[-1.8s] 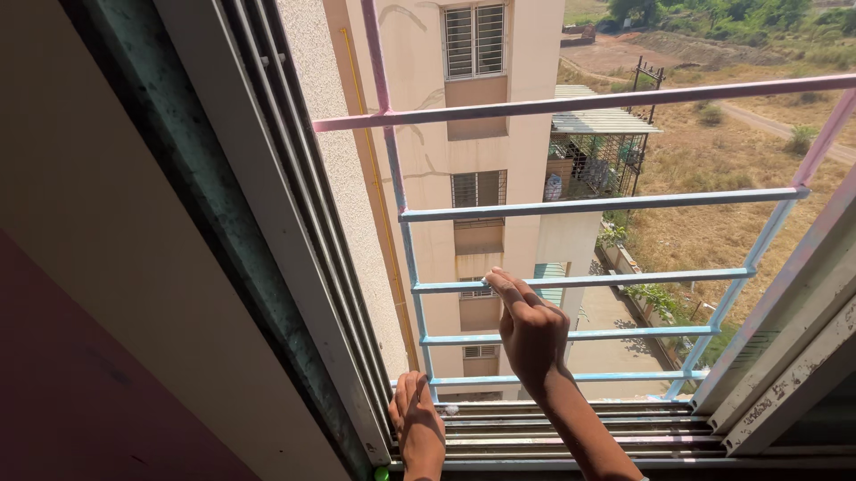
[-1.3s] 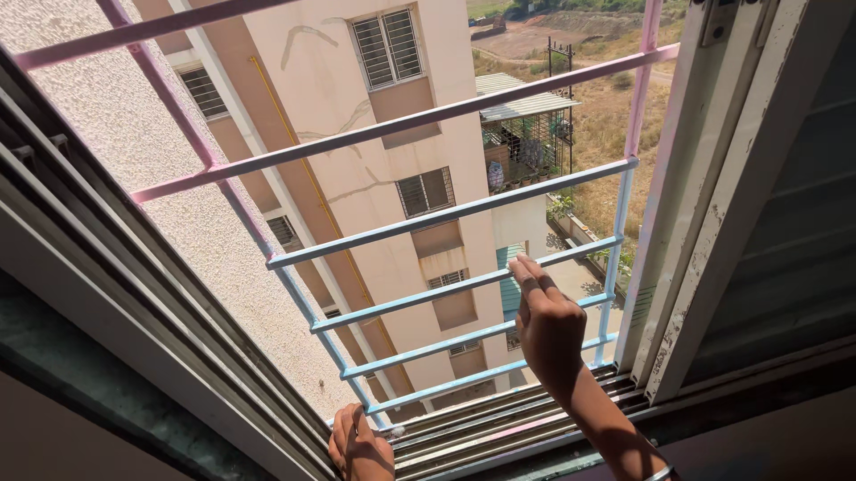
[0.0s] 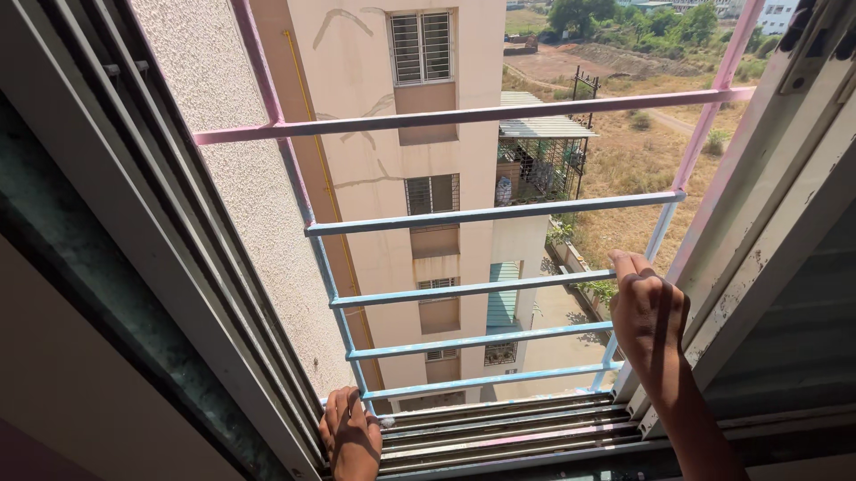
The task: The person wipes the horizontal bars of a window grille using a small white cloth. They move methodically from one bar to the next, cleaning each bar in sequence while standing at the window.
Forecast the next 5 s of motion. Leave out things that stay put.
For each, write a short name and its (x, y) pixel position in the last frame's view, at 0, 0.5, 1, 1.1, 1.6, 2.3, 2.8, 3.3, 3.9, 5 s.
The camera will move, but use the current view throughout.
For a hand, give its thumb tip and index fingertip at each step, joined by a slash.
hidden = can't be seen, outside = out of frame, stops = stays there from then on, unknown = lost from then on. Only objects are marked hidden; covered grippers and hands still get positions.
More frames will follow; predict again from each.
small white cloth: (614, 266) (608, 268) (569, 267) (507, 276) (502, 277) (404, 288) (429, 291) (398, 291) (387, 292) (484, 282)
right hand: (633, 288)/(618, 257) (611, 287)/(592, 254) (581, 301)/(573, 258) (553, 301)/(529, 270) (527, 296)/(505, 270) (443, 309)/(422, 284) (434, 318)/(415, 284) (409, 321)/(393, 283) (413, 318)/(398, 283) (509, 311)/(498, 274)

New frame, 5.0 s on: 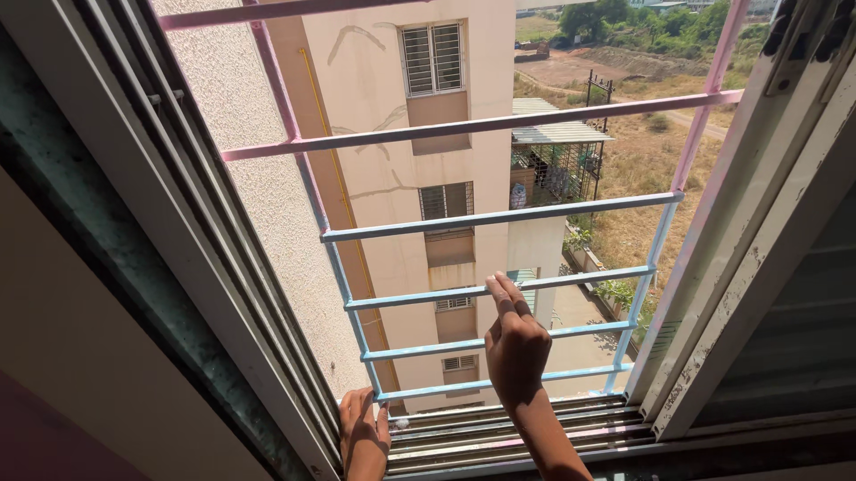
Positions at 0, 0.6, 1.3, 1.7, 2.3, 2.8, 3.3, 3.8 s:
small white cloth: (490, 283) (592, 271) (567, 273) (551, 274) (578, 274) (485, 287) (499, 281) (535, 279)
right hand: (515, 311)/(503, 275) (597, 298)/(586, 262) (598, 284)/(575, 261) (584, 296)/(562, 269) (580, 298)/(568, 266) (517, 317)/(499, 279) (516, 301)/(504, 272) (533, 301)/(514, 270)

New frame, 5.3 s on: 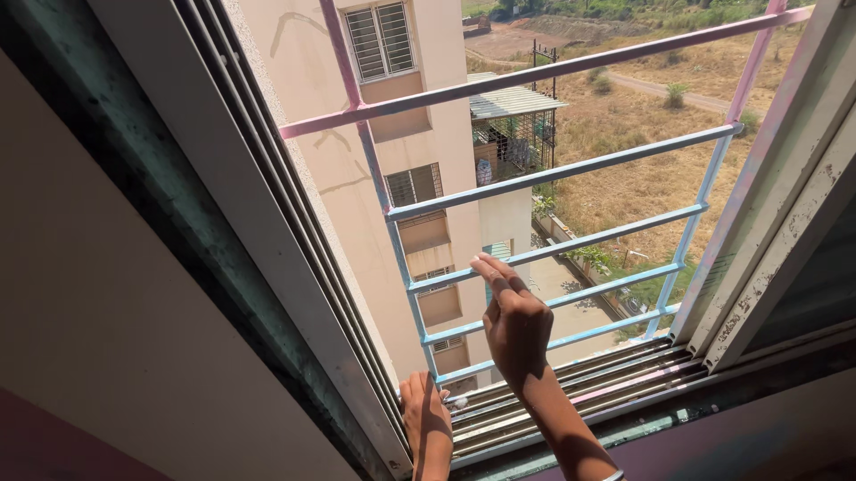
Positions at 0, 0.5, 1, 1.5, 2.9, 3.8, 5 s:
small white cloth: (476, 265) (543, 244) (601, 227) (600, 226) (650, 210) (527, 248) (464, 268)
right hand: (499, 285)/(481, 256) (546, 272)/(533, 237) (604, 251)/(591, 219) (635, 243)/(617, 213) (661, 224)/(652, 193) (566, 255)/(546, 236) (507, 274)/(486, 254)

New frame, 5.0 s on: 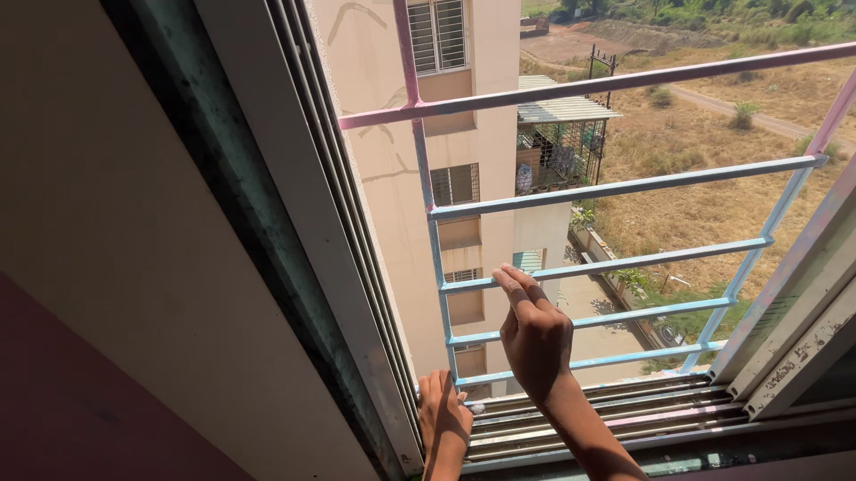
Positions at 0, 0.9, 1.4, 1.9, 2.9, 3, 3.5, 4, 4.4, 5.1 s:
small white cloth: (498, 278) (466, 281) (506, 272) (454, 282) (490, 277) (513, 273) (460, 277) (459, 281) (491, 278) (548, 265)
right hand: (541, 290)/(522, 266) (496, 297)/(475, 275) (510, 299)/(492, 263) (486, 287)/(471, 273) (493, 297)/(488, 264) (505, 304)/(507, 261) (480, 318)/(475, 272) (493, 304)/(479, 271) (535, 303)/(524, 268) (567, 294)/(557, 255)

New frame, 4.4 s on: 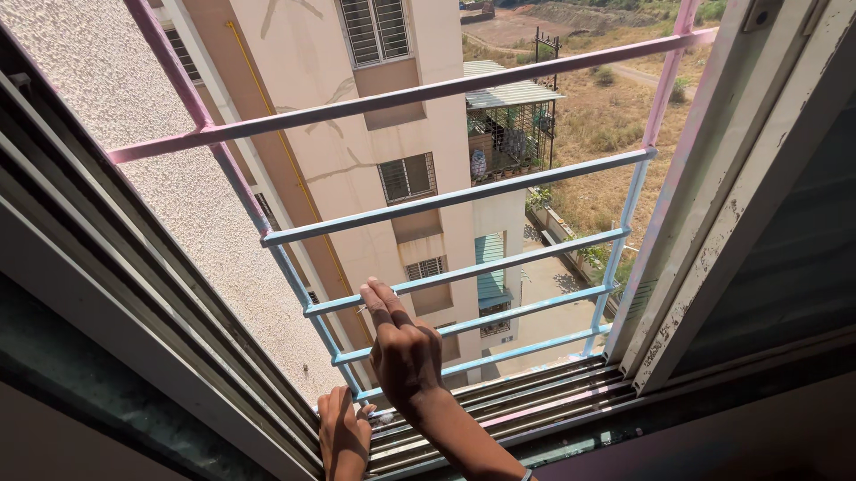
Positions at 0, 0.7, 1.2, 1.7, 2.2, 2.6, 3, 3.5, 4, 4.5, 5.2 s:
small white cloth: (365, 293) (419, 274) (422, 276) (476, 259) (598, 232) (608, 231) (555, 242) (595, 232) (566, 242) (498, 261) (522, 250)
right hand: (413, 312)/(397, 279) (440, 301)/(426, 263) (452, 294)/(442, 270) (495, 271)/(479, 248) (592, 254)/(579, 225) (604, 255)/(593, 225) (594, 267)/(577, 230) (590, 249)/(576, 218) (574, 255)/(557, 236) (548, 276)/(523, 251) (535, 273)/(519, 241)

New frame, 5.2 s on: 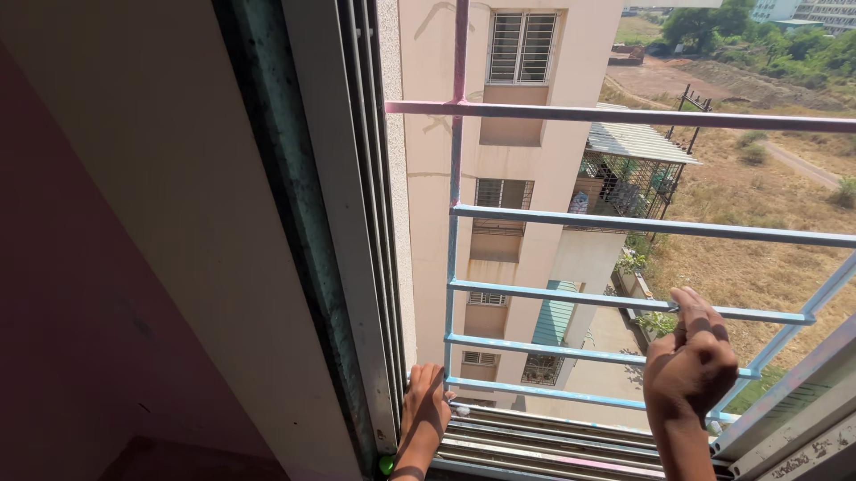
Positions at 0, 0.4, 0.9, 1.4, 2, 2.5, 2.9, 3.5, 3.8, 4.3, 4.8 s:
small white cloth: (674, 303) (621, 295) (607, 294) (564, 292) (542, 295) (565, 295) (548, 291) (459, 289) (819, 232) (831, 230) (804, 230)
right hand: (682, 331)/(674, 293) (637, 316)/(625, 277) (622, 329)/(614, 288) (575, 327)/(576, 287) (557, 312)/(541, 286) (572, 310)/(555, 278) (546, 306)/(530, 274) (495, 310)/(470, 285) (814, 283)/(820, 240) (824, 277)/(818, 224) (841, 273)/(831, 221)

